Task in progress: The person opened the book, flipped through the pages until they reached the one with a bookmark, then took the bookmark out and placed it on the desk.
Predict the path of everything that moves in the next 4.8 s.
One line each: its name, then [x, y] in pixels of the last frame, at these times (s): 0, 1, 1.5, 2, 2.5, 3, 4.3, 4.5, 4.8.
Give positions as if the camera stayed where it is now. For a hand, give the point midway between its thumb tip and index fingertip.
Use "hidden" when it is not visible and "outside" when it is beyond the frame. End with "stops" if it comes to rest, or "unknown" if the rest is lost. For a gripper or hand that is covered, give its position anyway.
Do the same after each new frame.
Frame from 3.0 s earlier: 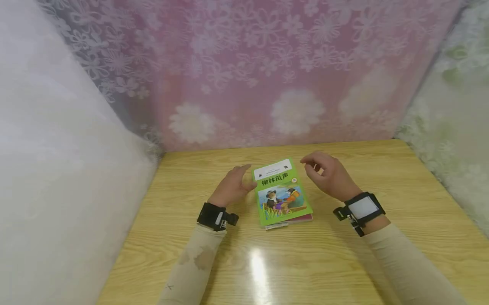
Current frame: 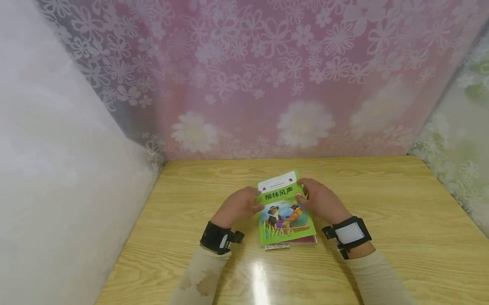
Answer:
green illustrated book: [285, 209] [281, 212] [281, 211] [282, 212] [280, 211] [267, 211] stops
left hand: [265, 200] [272, 205] [272, 195] [270, 197] [256, 185] [237, 198] [264, 216] stops
right hand: [300, 190] [278, 196] [271, 199] [289, 216] [289, 217] [290, 217] [286, 216] [286, 215] [293, 212]

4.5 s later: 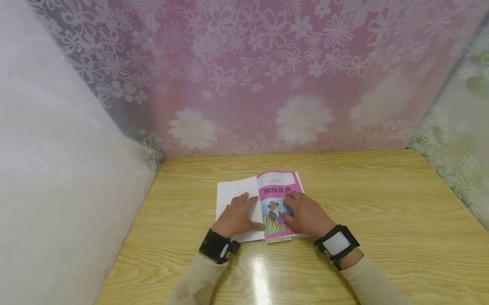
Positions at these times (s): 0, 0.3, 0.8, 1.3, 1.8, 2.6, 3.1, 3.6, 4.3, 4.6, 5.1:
left hand: [264, 211] [264, 212] [265, 212] [267, 207] [262, 207] [253, 207] [249, 209] [234, 181] [257, 203] [259, 204] [260, 210]
right hand: [286, 211] [292, 208] [299, 220] [286, 220] [289, 209] [252, 224] [251, 231] [253, 231] [252, 233] [255, 228] [304, 225]

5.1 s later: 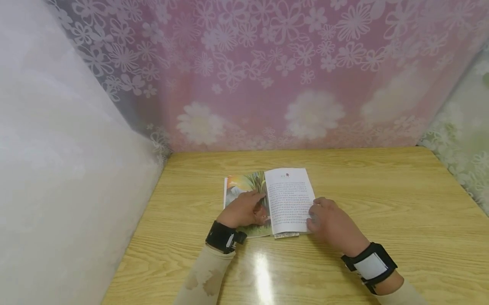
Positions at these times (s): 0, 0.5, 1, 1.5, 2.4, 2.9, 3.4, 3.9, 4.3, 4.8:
left hand: [269, 207] [275, 201] [271, 204] [261, 205] [236, 187] [259, 196] [265, 204] [267, 209] [268, 206] [271, 200]
right hand: [314, 222] [302, 219] [303, 205] [274, 209] [268, 226] [266, 228] [265, 227] [305, 211] [316, 217] [301, 213]

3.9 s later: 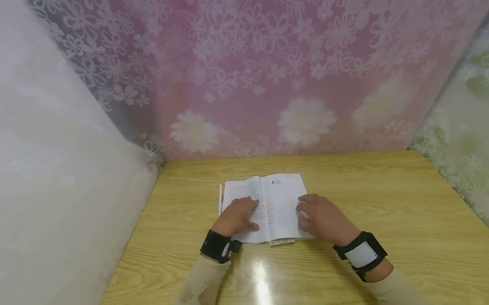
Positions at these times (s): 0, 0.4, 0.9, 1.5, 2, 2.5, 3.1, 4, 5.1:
left hand: [261, 215] [263, 212] [265, 206] [262, 206] [251, 208] [244, 201] [261, 199] [261, 211] [261, 212]
right hand: [299, 216] [310, 222] [296, 219] [290, 206] [266, 215] [263, 237] [264, 240] [262, 239] [307, 218]

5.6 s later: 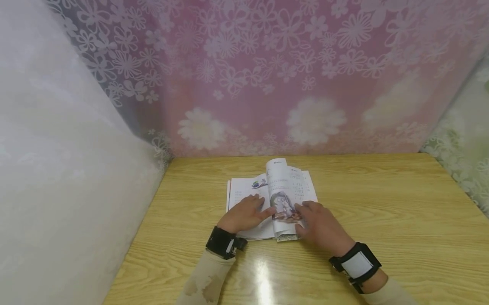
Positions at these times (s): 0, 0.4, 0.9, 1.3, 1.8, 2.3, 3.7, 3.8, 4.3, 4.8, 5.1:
left hand: [272, 204] [274, 208] [271, 207] [264, 207] [267, 214] [268, 210] [268, 211] [268, 212] [268, 212] [268, 213] [274, 208]
right hand: [300, 215] [295, 210] [286, 213] [272, 218] [273, 230] [271, 236] [272, 243] [271, 243] [287, 220] [320, 221] [309, 220]

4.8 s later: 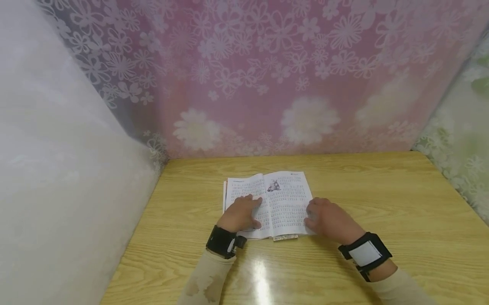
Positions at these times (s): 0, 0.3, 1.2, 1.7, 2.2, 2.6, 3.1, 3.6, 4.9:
left hand: [264, 212] [270, 207] [273, 207] [270, 205] [260, 207] [263, 216] [248, 205] [237, 182] [265, 207]
right hand: [315, 219] [304, 218] [289, 217] [307, 207] [278, 206] [264, 224] [263, 237] stops

